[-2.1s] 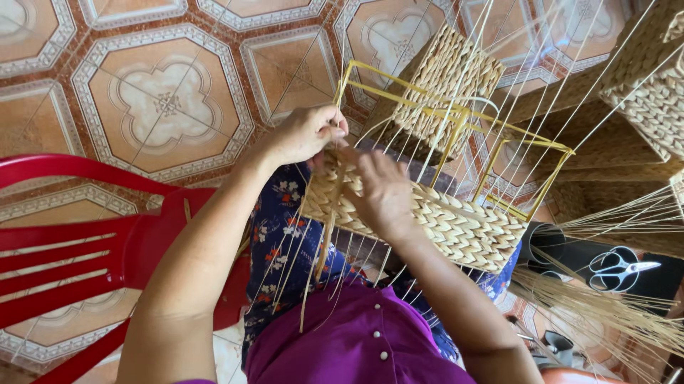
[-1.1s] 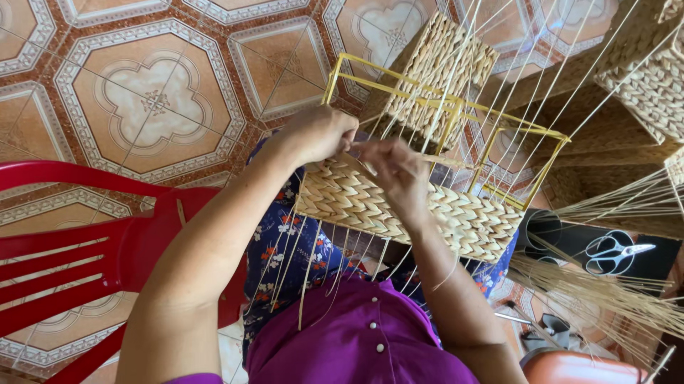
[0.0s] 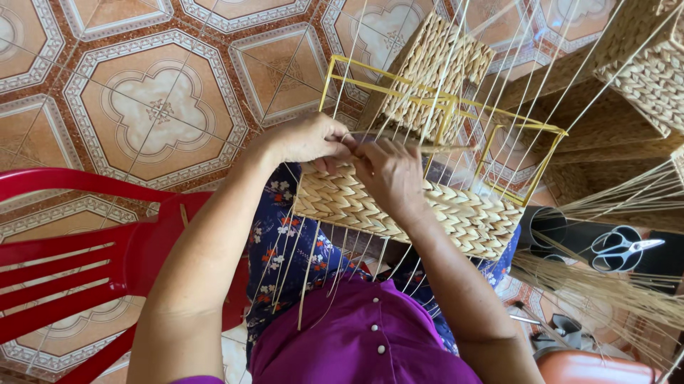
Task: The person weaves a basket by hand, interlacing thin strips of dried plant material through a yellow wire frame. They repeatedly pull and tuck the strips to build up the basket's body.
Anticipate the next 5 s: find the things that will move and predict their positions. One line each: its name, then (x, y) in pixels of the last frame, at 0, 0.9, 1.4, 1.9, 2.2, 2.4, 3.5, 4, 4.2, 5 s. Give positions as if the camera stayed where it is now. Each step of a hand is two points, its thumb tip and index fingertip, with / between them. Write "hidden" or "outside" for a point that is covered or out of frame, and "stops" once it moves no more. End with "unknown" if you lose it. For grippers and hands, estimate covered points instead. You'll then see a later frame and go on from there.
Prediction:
dried plant weaving strip: (411, 147) (409, 100) (385, 185) (379, 209) (424, 146) (389, 105) (401, 174) (397, 210) (394, 206) (424, 179)
left hand: (349, 151)/(351, 152) (344, 139)/(346, 142) (354, 150)/(362, 151) (350, 142)/(356, 133) (371, 156)/(370, 157) (359, 145)/(362, 150) (376, 161)/(380, 157) (377, 153)/(375, 158) (381, 161)/(383, 164) (395, 169)/(395, 168)
right hand: (352, 158)/(361, 155) (376, 134)/(373, 136) (391, 172)/(400, 167) (383, 206)/(390, 211) (406, 150)/(400, 134) (382, 143)/(380, 146) (423, 181)/(413, 179) (389, 153)/(383, 152) (413, 171)/(422, 156) (434, 186)/(426, 177)

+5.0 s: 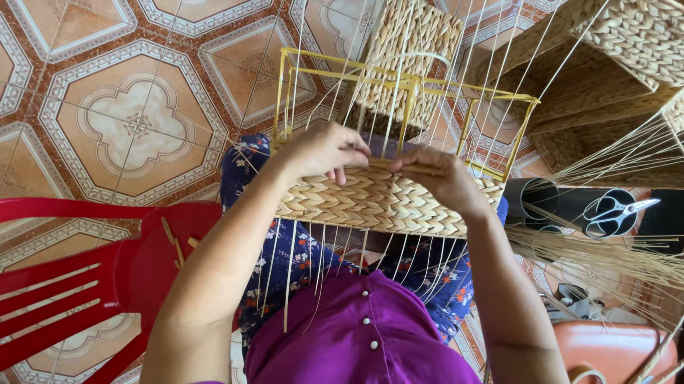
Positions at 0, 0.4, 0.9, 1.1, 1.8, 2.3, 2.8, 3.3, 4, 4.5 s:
dried plant weaving strip: (390, 165) (374, 118) (376, 157) (390, 187) (381, 187) (384, 174) (389, 183) (393, 186) (410, 164) (383, 135)
left hand: (361, 159)/(362, 157) (354, 145)/(355, 148) (361, 149)/(361, 154) (365, 153)/(373, 155) (364, 153)/(370, 138) (373, 163)/(380, 160) (368, 151)/(373, 154) (388, 146)/(390, 150) (391, 160)/(393, 161) (379, 144)/(376, 149)
right hand: (400, 171)/(391, 163) (371, 152)/(370, 148) (378, 153)/(376, 147) (402, 163)/(411, 151) (407, 205)/(401, 192) (399, 195)/(390, 190) (389, 153)/(389, 148) (416, 173)/(423, 174) (423, 166)/(424, 156) (401, 141)/(404, 131)

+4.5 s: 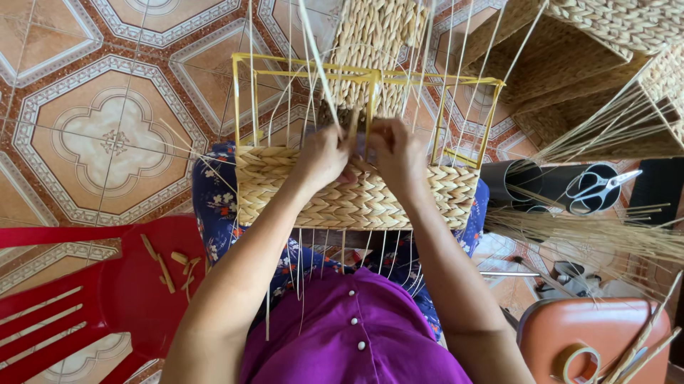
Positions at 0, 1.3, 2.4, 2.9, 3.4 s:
partly woven basket with yellow wire frame: (359, 166) (360, 167) (329, 175) (353, 174) (361, 172)
dried plant weaving strip: (355, 130) (370, 176) (370, 176) (370, 176) (375, 180)
long dried plant strip: hidden hidden (107, 239) (441, 205) hidden
left hand: (352, 140)/(350, 145) (107, 266)/(102, 259) (126, 266)/(117, 253) (344, 228)/(344, 207) (359, 152)/(360, 163)
right hand: (374, 134)/(376, 124) (462, 185)/(460, 182) (406, 194)/(399, 186) (476, 201)/(481, 197) (501, 214)/(503, 208)

